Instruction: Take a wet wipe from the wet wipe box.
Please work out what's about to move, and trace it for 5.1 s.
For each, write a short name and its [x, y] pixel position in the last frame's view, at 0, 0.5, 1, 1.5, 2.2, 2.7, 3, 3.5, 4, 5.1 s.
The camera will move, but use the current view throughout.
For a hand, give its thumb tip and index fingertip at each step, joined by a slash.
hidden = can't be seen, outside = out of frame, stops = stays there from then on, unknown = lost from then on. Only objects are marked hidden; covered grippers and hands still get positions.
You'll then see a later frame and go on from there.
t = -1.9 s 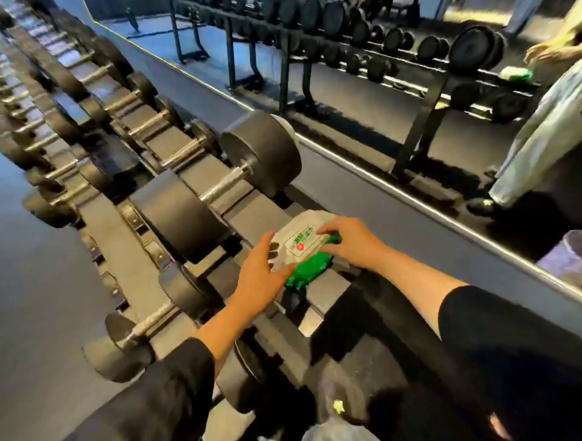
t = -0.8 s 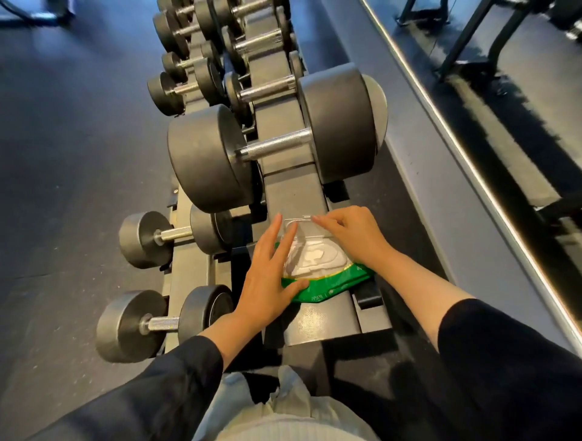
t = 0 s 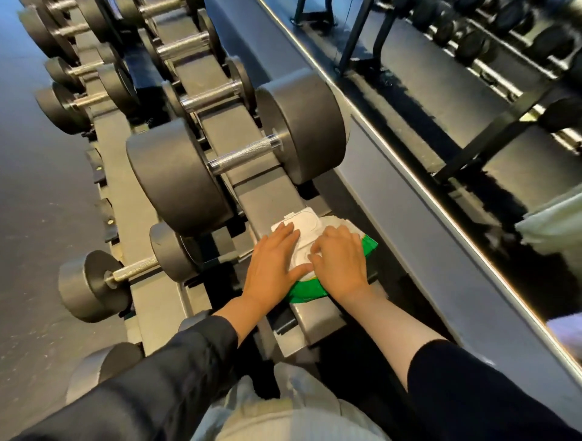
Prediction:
white wet wipe: hidden hidden [321, 251] [340, 242] [327, 267] [340, 262] [325, 271] [351, 249] [371, 208] [342, 220]
left hand: [313, 264]/[297, 228] [313, 267]/[301, 229] [315, 262]/[306, 228] [313, 265]/[306, 230] [319, 271]/[311, 229] [326, 272]/[321, 229] [323, 273]/[319, 233] [328, 262]/[321, 224] [314, 258]/[311, 219] [322, 232]/[291, 193]
right hand: [309, 245]/[312, 245] [335, 248]/[335, 252] [336, 250]/[336, 255] [370, 247]/[358, 247] [331, 252]/[330, 248] [347, 258]/[351, 230] [329, 254]/[326, 246] [373, 243]/[367, 245] [415, 193]/[413, 198] [363, 227]/[354, 210]

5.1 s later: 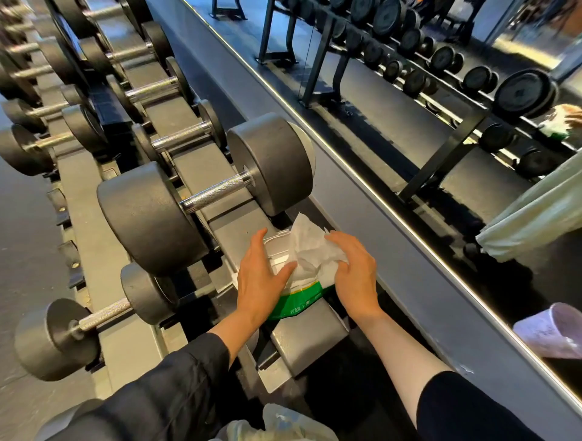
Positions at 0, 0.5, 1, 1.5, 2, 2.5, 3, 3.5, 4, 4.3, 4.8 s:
green and white wet wipe pack: [291, 282] [294, 285] [293, 279] [303, 280] [299, 280] [293, 278] [295, 283] [298, 291] stops
white wet wipe: [315, 249] [318, 253] [304, 258] [340, 252] [331, 235] [294, 259] [294, 260] [227, 279] [177, 329] [203, 332] [278, 289]
left hand: [297, 262]/[265, 226] [294, 258]/[270, 229] [271, 243]/[281, 245] [296, 274]/[294, 247] [286, 280]/[289, 258] [291, 284]/[284, 268] [295, 278]/[275, 260] [225, 276]/[217, 275] [153, 331]/[131, 322] [200, 335]/[189, 313] [259, 285]/[272, 253]
right hand: [334, 254]/[325, 239] [332, 257]/[333, 243] [298, 287]/[275, 271] [359, 253]/[346, 242] [343, 231]/[333, 218] [308, 269]/[292, 260] [312, 271]/[293, 254] [247, 294]/[222, 258] [215, 301]/[202, 291] [229, 325]/[217, 310] [290, 288]/[287, 260]

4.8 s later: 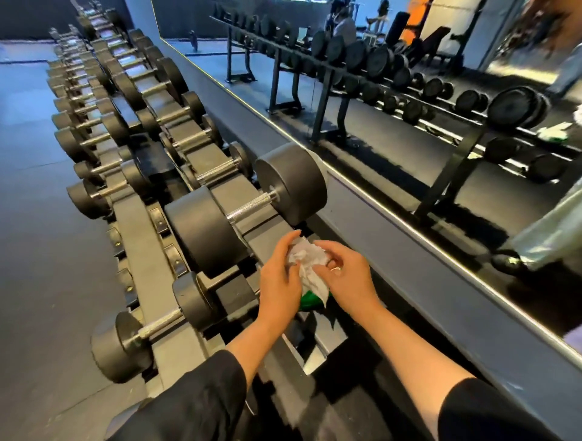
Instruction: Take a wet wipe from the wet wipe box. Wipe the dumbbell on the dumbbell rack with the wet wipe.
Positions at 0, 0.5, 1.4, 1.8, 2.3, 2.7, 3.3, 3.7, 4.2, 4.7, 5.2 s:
green and white wet wipe pack: [311, 293] [315, 278] [306, 281] [304, 285] [302, 288] [304, 287] [331, 267] [331, 267] [331, 267] hidden hidden
white wet wipe: [307, 264] [339, 237] [332, 246] [329, 247] [331, 250] [308, 242] [205, 349] [202, 430] outside outside [210, 432]
left hand: [293, 262]/[301, 233] [314, 253]/[302, 249] [315, 289]/[306, 264] [314, 265]/[302, 254] [314, 278]/[300, 261] [290, 272]/[288, 261] [162, 373]/[180, 330] outside/[173, 401] outside/[175, 414] outside/[180, 420] outside/[180, 416]
right hand: [316, 265]/[312, 242] [338, 246]/[335, 237] [332, 246]/[327, 245] [327, 253]/[322, 246] [326, 264]/[325, 247] [315, 242]/[306, 237] [212, 356]/[209, 346] [204, 436]/[203, 416] outside outside [211, 426]/[217, 421]

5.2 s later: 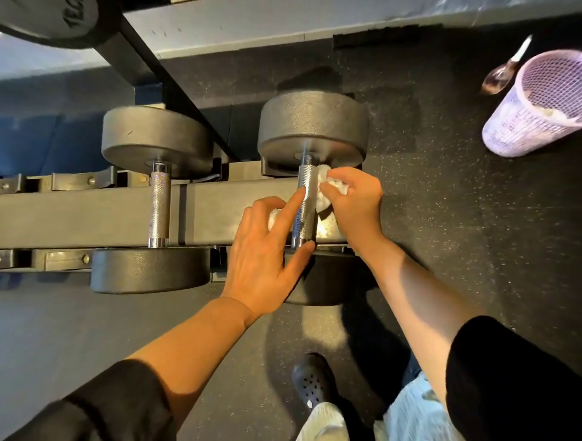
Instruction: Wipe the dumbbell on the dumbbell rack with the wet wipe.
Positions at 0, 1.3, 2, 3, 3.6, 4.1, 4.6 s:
white wet wipe: [329, 188] [309, 195] [293, 229] [288, 233] [289, 203] [173, 185] [175, 182]
left hand: [310, 237]/[297, 185] [299, 229]/[267, 182] [289, 224]/[257, 189] [253, 262]/[256, 199] [255, 263]/[252, 206] [137, 214]/[151, 216] [123, 219]/[141, 215]
right hand: [324, 184]/[325, 175] [315, 198]/[302, 189] [305, 232]/[294, 232] [304, 240]/[292, 232] [301, 223]/[290, 212] [179, 196]/[170, 186] [170, 189]/[166, 173]

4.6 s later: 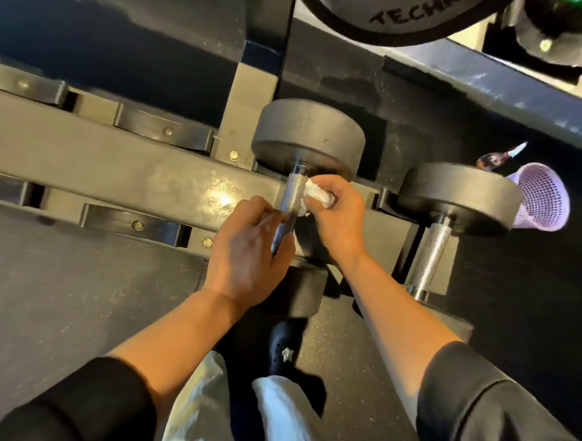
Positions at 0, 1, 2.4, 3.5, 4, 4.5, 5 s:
white wet wipe: [316, 194] [307, 190] [268, 182] [285, 192] [308, 221] [312, 202] [288, 191]
left hand: [289, 231]/[285, 222] [285, 230]/[275, 223] [247, 223]/[252, 212] [244, 225]/[252, 217] [248, 219]/[250, 215] [267, 215]/[271, 207] [253, 208]/[256, 204]
right hand: [307, 198]/[310, 180] [307, 189]/[304, 174] [288, 197]/[275, 180] [304, 213]/[295, 197] [324, 240]/[317, 228] [304, 200]/[304, 188] [286, 194]/[289, 174]

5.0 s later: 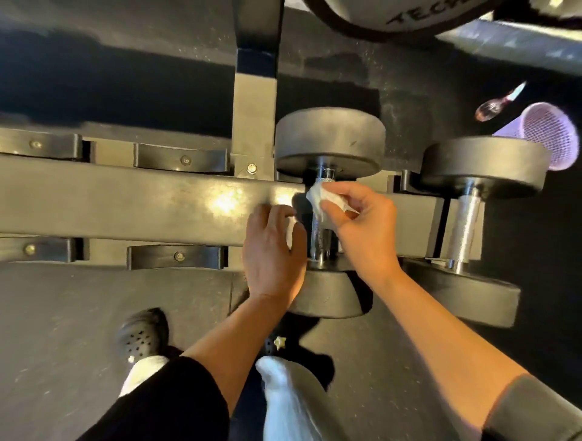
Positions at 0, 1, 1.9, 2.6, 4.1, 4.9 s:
white wet wipe: [326, 199] outside outside outside outside outside
left hand: [295, 222]/[295, 216] outside outside outside outside outside
right hand: [324, 202]/[324, 183] outside outside outside outside outside

